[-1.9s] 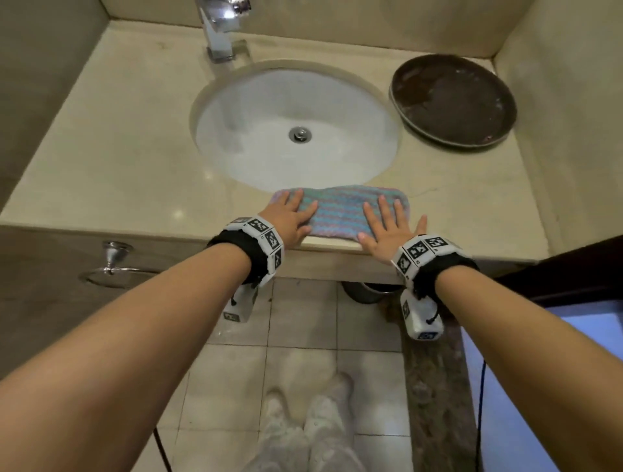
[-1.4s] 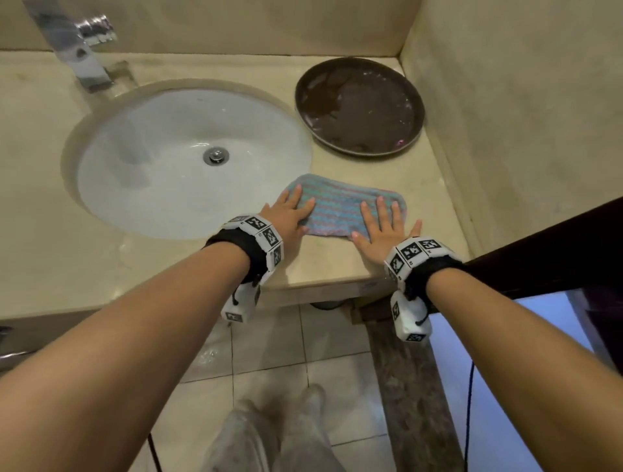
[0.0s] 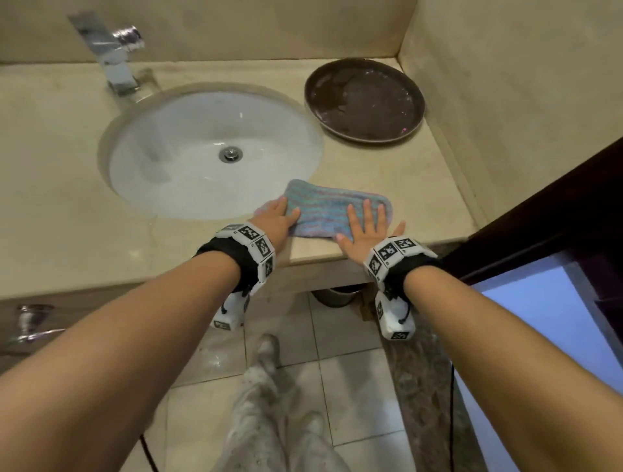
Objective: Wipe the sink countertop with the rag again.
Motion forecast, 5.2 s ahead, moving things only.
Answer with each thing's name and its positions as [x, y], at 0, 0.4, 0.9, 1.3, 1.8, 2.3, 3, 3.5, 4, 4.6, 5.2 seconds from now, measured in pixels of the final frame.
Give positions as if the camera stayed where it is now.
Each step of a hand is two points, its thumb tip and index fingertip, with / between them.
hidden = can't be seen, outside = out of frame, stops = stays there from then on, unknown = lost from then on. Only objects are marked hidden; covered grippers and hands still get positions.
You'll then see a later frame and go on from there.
blue and pink striped rag: [333, 210] [324, 231] [385, 228] [412, 210] [404, 165] [395, 158] [405, 200] [402, 216] [352, 200] [273, 78] [266, 71]
left hand: [287, 228]/[295, 203] [290, 259]/[296, 226] [365, 263]/[364, 222] [391, 198]/[386, 198] [387, 175]/[391, 171] [365, 187]/[372, 166] [368, 214]/[381, 194] [365, 234]/[378, 215] [316, 199]/[327, 201] [231, 63]/[244, 66] [260, 86]/[256, 73]
right hand: [335, 232]/[350, 206] [343, 255]/[349, 227] [402, 252]/[413, 229] [423, 227]/[437, 209] [410, 171]/[425, 154] [406, 156]/[417, 141] [412, 220]/[431, 197] [412, 237]/[431, 211] [391, 213]/[385, 204] [309, 72]/[302, 77] [280, 83]/[286, 77]

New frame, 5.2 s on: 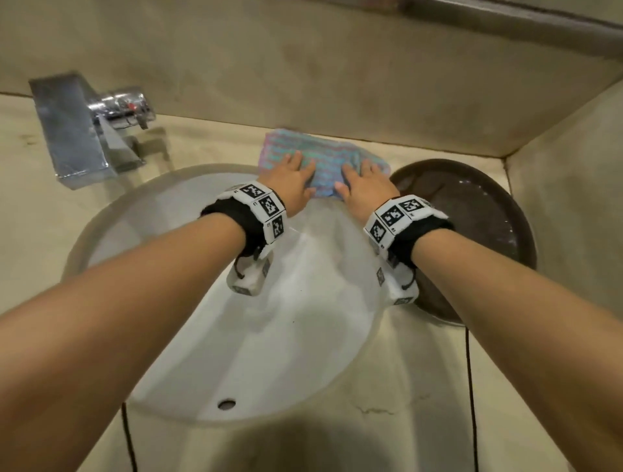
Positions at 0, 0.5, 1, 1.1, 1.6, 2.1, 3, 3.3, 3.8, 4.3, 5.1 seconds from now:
blue and pink striped rag: [324, 161] [256, 154] [228, 150] [243, 146] [339, 156] [339, 170] [385, 193] [559, 243] [531, 415] [515, 357] [486, 236]
round dark brown tray: [461, 234] [461, 234] [461, 234] [461, 234] [461, 234] [461, 234] [461, 234] [461, 234] [461, 234] [444, 258] [387, 216]
left hand: [311, 187]/[309, 159] [230, 176]/[230, 147] [223, 177]/[204, 138] [236, 177]/[220, 136] [321, 181]/[324, 146] [306, 185]/[321, 174] [334, 177]/[366, 156] [489, 225]/[541, 201] [529, 339]/[532, 337] [380, 227]/[362, 225] [314, 201]/[313, 212]
right hand: [339, 181]/[348, 165] [269, 176]/[278, 149] [241, 183]/[250, 145] [255, 178]/[269, 144] [354, 179]/[365, 152] [364, 194]/[364, 192] [436, 178]/[421, 175] outside/[617, 231] [537, 428]/[541, 411] [502, 368]/[516, 342] [487, 246]/[484, 230]

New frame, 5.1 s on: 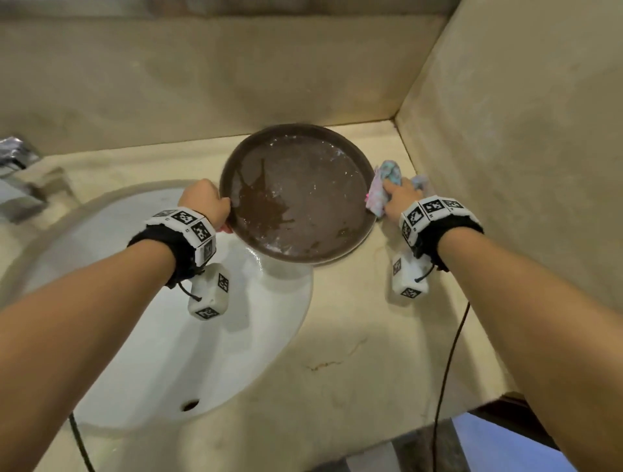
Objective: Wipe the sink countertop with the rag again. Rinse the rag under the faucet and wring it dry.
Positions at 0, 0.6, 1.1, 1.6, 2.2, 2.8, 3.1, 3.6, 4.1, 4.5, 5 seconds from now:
blue and pink striped rag: [386, 188] [339, 143] [361, 156] [411, 259] [400, 285] [337, 314] [296, 364] outside [51, 465] [19, 321] [62, 287]
round dark brown tray: [299, 194] [274, 200] [272, 197] [323, 187] [354, 183] stops
chrome faucet handle: [16, 155] [16, 155] [16, 155] [16, 155] [16, 155] [16, 155] [16, 155] [16, 155] [16, 155] [16, 155] outside
left hand: [225, 198]/[226, 208] [197, 204]/[193, 205] [200, 207]/[194, 209] [276, 229]/[270, 235] [322, 258]/[314, 267] [305, 321]/[305, 305] [263, 375]/[254, 362] outside outside outside [8, 251]/[10, 243]
right hand: [387, 196]/[386, 183] [335, 162]/[319, 147] [365, 182]/[363, 160] [421, 276]/[422, 276] [403, 331]/[398, 287] [350, 358]/[331, 322] [310, 413]/[290, 371] outside [90, 451]/[88, 419] [58, 235]/[55, 221] [6, 200]/outside

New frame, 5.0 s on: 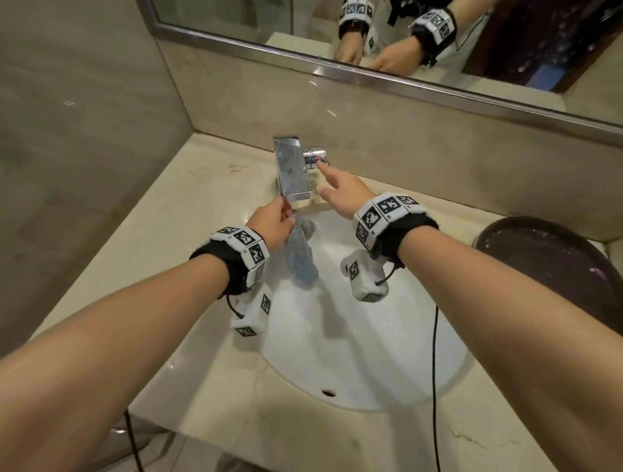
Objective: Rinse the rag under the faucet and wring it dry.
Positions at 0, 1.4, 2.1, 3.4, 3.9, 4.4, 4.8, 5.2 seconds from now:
blue and pink striped rag: [301, 253] [291, 251] [307, 249] [312, 245] [308, 247] [311, 243] stops
left hand: [293, 216]/[290, 210] [304, 228]/[295, 213] [302, 222]/[300, 210] [304, 243]/[301, 233] [309, 223]/[306, 219] [294, 228]/[295, 222] [307, 235]/[301, 226] [298, 231]/[297, 222]
right hand: [318, 187]/[319, 160] [303, 229]/[307, 226] [302, 232]/[306, 219] [311, 215]/[305, 217] [306, 228]/[316, 223] [315, 224]/[316, 211] [316, 224]/[319, 217] [318, 230]/[318, 215]

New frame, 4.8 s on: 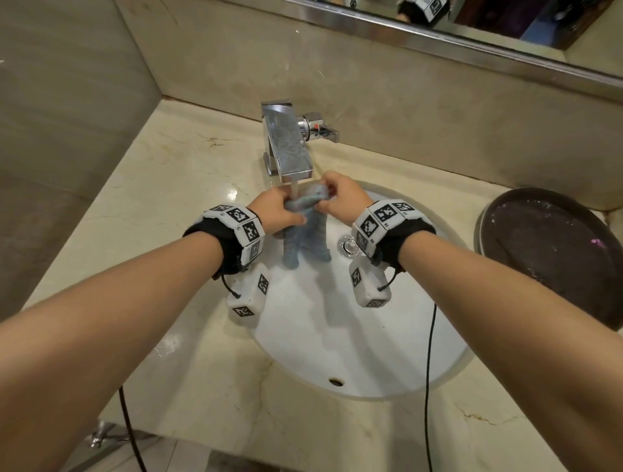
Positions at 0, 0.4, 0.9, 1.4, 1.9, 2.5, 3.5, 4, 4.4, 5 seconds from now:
blue and pink striped rag: [307, 228] [310, 225] [290, 238] [303, 231] [301, 229] [310, 225] [312, 229] [304, 233] [311, 219] [306, 228]
left hand: [306, 218]/[298, 207] [295, 214]/[292, 203] [300, 216]/[306, 201] [288, 225]/[286, 220] [313, 203]/[312, 203] [298, 215]/[295, 199] [289, 217]/[288, 210] [304, 217]/[302, 197] [304, 230]/[301, 227] [297, 227]/[291, 212]
right hand: [315, 205]/[318, 197] [317, 212]/[316, 194] [300, 224]/[296, 200] [328, 200]/[327, 204] [310, 221]/[308, 201] [314, 202]/[310, 201] [309, 212]/[312, 202] [303, 216]/[304, 206] [318, 196]/[308, 192] [328, 197]/[325, 196]

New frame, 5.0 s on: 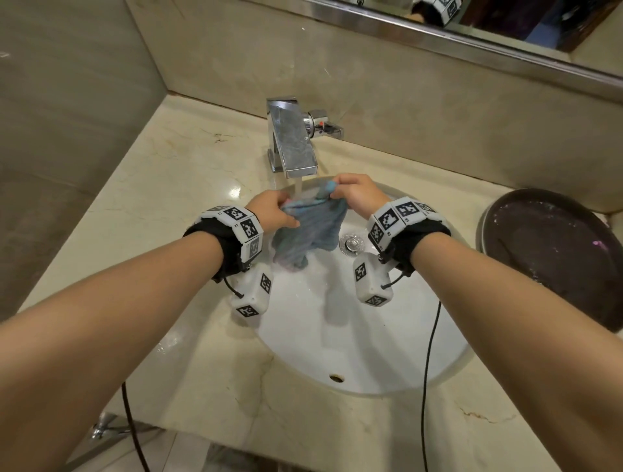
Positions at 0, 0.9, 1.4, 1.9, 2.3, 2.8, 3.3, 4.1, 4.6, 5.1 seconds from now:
blue and pink striped rag: [310, 225] [317, 227] [310, 231] [309, 220] [310, 222] [314, 226] [308, 227] [303, 215] [312, 239] [304, 233]
left hand: [300, 223]/[294, 209] [287, 223]/[286, 215] [314, 207]/[307, 202] [305, 208]/[303, 197] [304, 195]/[301, 191] [302, 221]/[307, 213] [306, 197]/[308, 197] [281, 203]/[281, 199] [298, 204]/[307, 194] [287, 212]/[300, 197]
right hand: [331, 194]/[329, 193] [331, 202]/[333, 201] [307, 217]/[311, 200] [310, 193]/[308, 194] [323, 202]/[322, 192] [307, 199]/[303, 199] [321, 223]/[324, 198] [314, 192]/[312, 190] [312, 226]/[307, 230] [309, 216]/[315, 216]

